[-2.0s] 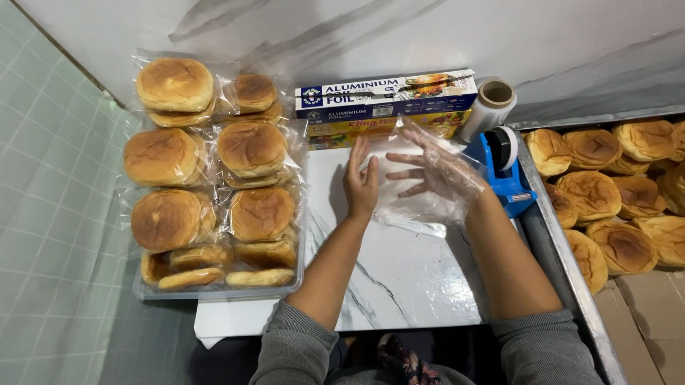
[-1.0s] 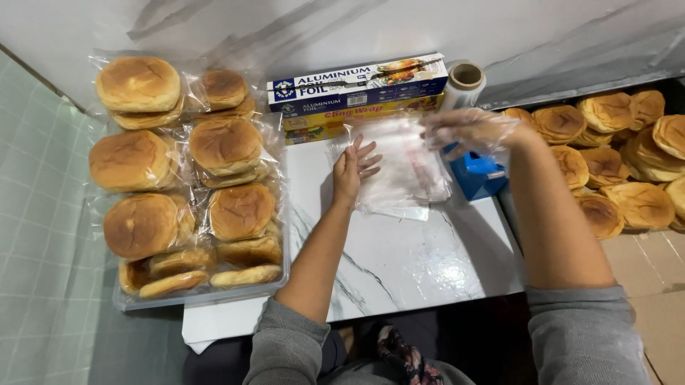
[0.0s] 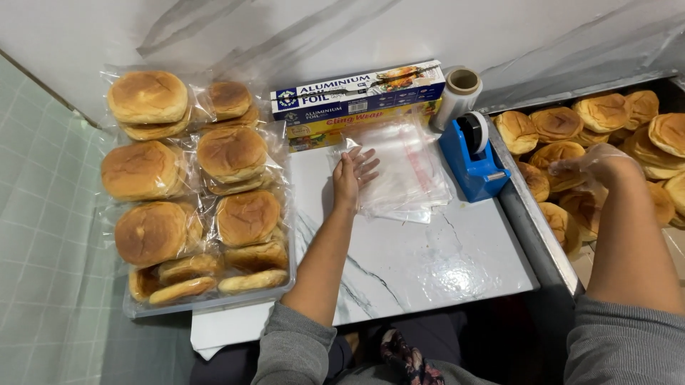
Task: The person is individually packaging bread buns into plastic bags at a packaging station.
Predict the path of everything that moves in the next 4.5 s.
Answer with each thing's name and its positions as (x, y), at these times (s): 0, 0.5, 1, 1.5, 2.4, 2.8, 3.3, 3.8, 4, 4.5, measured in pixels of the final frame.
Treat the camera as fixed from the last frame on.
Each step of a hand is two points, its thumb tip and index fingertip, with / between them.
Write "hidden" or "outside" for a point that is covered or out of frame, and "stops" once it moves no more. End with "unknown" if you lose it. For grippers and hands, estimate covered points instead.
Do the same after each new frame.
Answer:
round golden bun with creased top: (558, 160) (547, 93) (448, 139) (407, 139) (373, 153) (366, 151) (351, 148) (362, 151) (386, 158) (382, 168)
clear plastic bag: (392, 163) (391, 161) (392, 162) (390, 167) (390, 161) (385, 156) (368, 147) (374, 141) (392, 149) (385, 157)
left hand: (343, 153)/(361, 146) (343, 153)/(363, 146) (349, 153)/(364, 150) (356, 151)/(360, 145) (382, 167)/(365, 149) (375, 159)/(357, 148) (357, 151)/(348, 149) (365, 159)/(359, 146) (336, 152)/(352, 140) (357, 150)/(366, 148)
right hand: (549, 166)/(582, 179) (544, 111)/(563, 86) (446, 143)/(451, 124) (414, 136)/(415, 128) (401, 165)/(400, 143) (412, 130)/(403, 133) (411, 136)/(414, 127) (391, 137)/(393, 134) (402, 132)/(407, 129) (393, 141)/(396, 138)

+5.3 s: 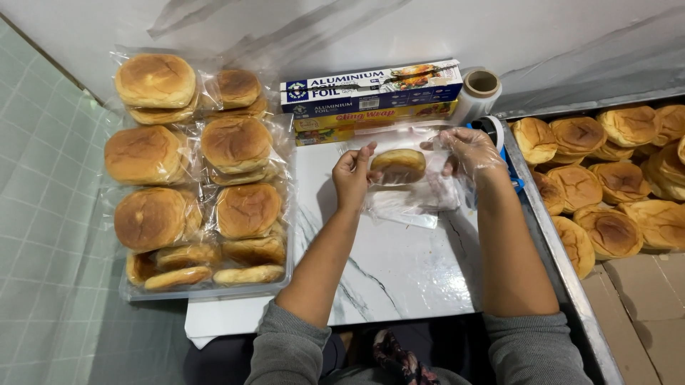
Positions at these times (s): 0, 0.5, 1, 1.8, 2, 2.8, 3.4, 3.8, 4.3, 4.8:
round golden bun with creased top: (397, 166) (388, 151) (391, 160) (393, 159) (391, 159) (385, 159) (385, 162) (374, 161) (363, 154) (361, 154)
clear plastic bag: (401, 160) (393, 150) (396, 156) (399, 157) (394, 157) (388, 158) (387, 159) (376, 157) (365, 154) (363, 154)
left hand: (365, 147)/(371, 156) (364, 150)/(364, 156) (369, 151)/(367, 168) (369, 162)/(370, 175) (369, 159)/(369, 173) (361, 156)/(366, 154) (385, 164)/(377, 152) (369, 152)/(369, 149) (349, 147)/(358, 145) (347, 146)/(357, 146)
right hand: (434, 135)/(432, 133) (423, 135)/(423, 139) (420, 141)/(422, 146) (431, 151)/(443, 139) (410, 146)/(406, 142) (399, 175)/(386, 148) (393, 169)/(393, 162) (403, 172)/(402, 160) (414, 172)/(415, 139) (409, 148)/(410, 147)

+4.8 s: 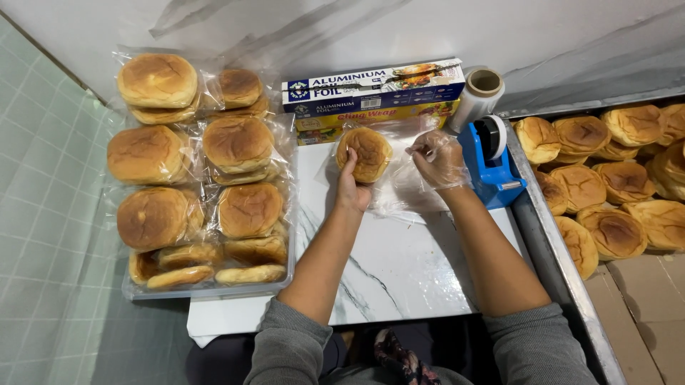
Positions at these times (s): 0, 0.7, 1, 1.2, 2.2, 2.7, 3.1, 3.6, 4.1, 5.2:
round golden bun with creased top: (364, 154) (362, 156) (368, 155) (366, 164) (240, 205) (236, 211) stops
clear plastic bag: (365, 154) (362, 156) (368, 155) (367, 164) (243, 205) (239, 210) stops
left hand: (350, 146)/(360, 146) (349, 148)/(356, 146) (369, 154)/(363, 148) (367, 172)/(359, 158) (265, 221)/(182, 213) (268, 228)/(255, 197) (417, 211)/(427, 200) (410, 186)/(403, 162) (406, 184)/(405, 165) (401, 169)/(403, 161)
right hand: (412, 148)/(413, 147) (420, 155)/(419, 149) (413, 146)/(416, 148) (411, 150)/(414, 149) (408, 157)/(412, 150) (408, 158)/(412, 150) (442, 129)/(438, 131) (447, 125)/(442, 132) (467, 119)/(463, 124) (432, 131)/(417, 139)

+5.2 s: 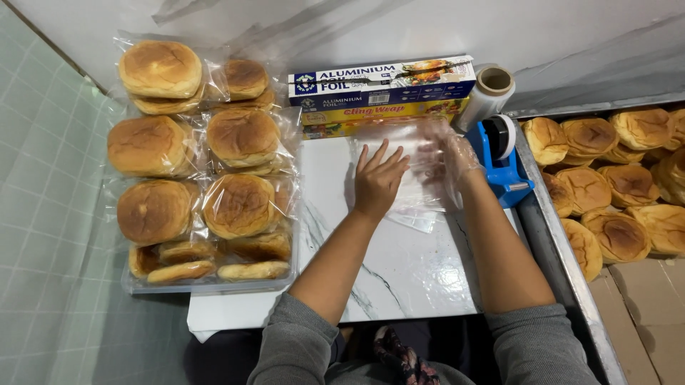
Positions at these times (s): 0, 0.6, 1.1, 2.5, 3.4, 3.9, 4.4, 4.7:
clear plastic bag: (405, 163) (407, 156) (408, 164) (410, 164) (411, 158) (412, 161) (416, 161) (419, 161)
left hand: (407, 166)/(409, 157) (384, 151)/(375, 137) (395, 159)/(387, 147) (390, 156)/(373, 145) (382, 159)/(371, 130) (392, 164)/(377, 128) (401, 177)/(391, 135) (401, 181)/(396, 142)
right hand: (440, 128)/(423, 136) (434, 136)/(439, 126) (427, 147)/(423, 141) (446, 130)/(431, 133) (448, 148)/(423, 117) (445, 152)/(415, 119) (435, 163)/(418, 136) (430, 165)/(411, 130)

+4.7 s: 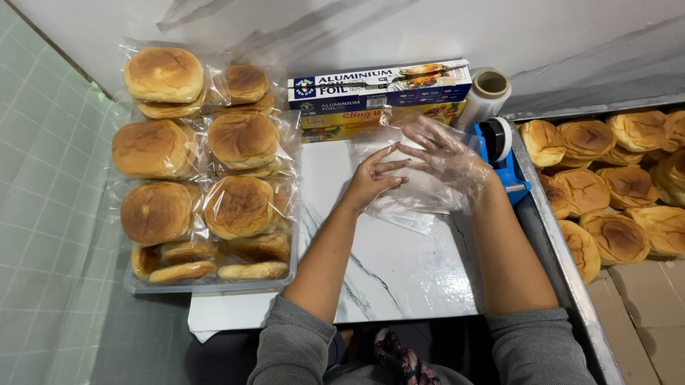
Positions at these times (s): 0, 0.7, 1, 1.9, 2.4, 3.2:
clear plastic bag: (417, 164) (423, 169) (423, 163) (425, 178) (419, 183) (422, 183)
left hand: (401, 184)/(396, 145) (407, 197)/(406, 157) (403, 182)/(398, 144) (388, 160)/(385, 138) (387, 160)/(394, 140) (388, 159)/(393, 149)
right hand: (429, 168)/(410, 134) (441, 165)/(411, 128) (445, 150)/(425, 112) (422, 153)/(391, 150) (415, 164)/(388, 163) (412, 171)/(388, 144)

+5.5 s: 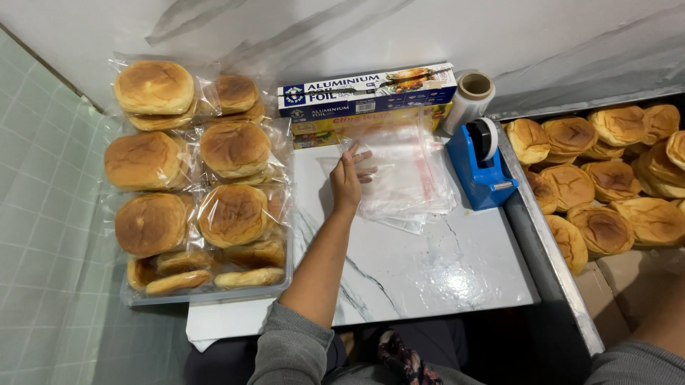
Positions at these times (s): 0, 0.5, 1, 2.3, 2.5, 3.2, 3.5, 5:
clear plastic bag: (394, 164) (391, 160) (392, 158) (404, 165) (403, 163) (397, 164) (399, 165) (366, 143)
pale golden squarish bun: hidden hidden (642, 39) (405, 156) (400, 153) (381, 157) (380, 155) (348, 148)
left hand: (343, 155)/(356, 142) (341, 154)/(356, 142) (345, 154)/(359, 142) (367, 150)/(375, 144) (378, 165)/(374, 147) (391, 176)/(377, 155) (388, 170)/(374, 153) (361, 153)/(351, 145)

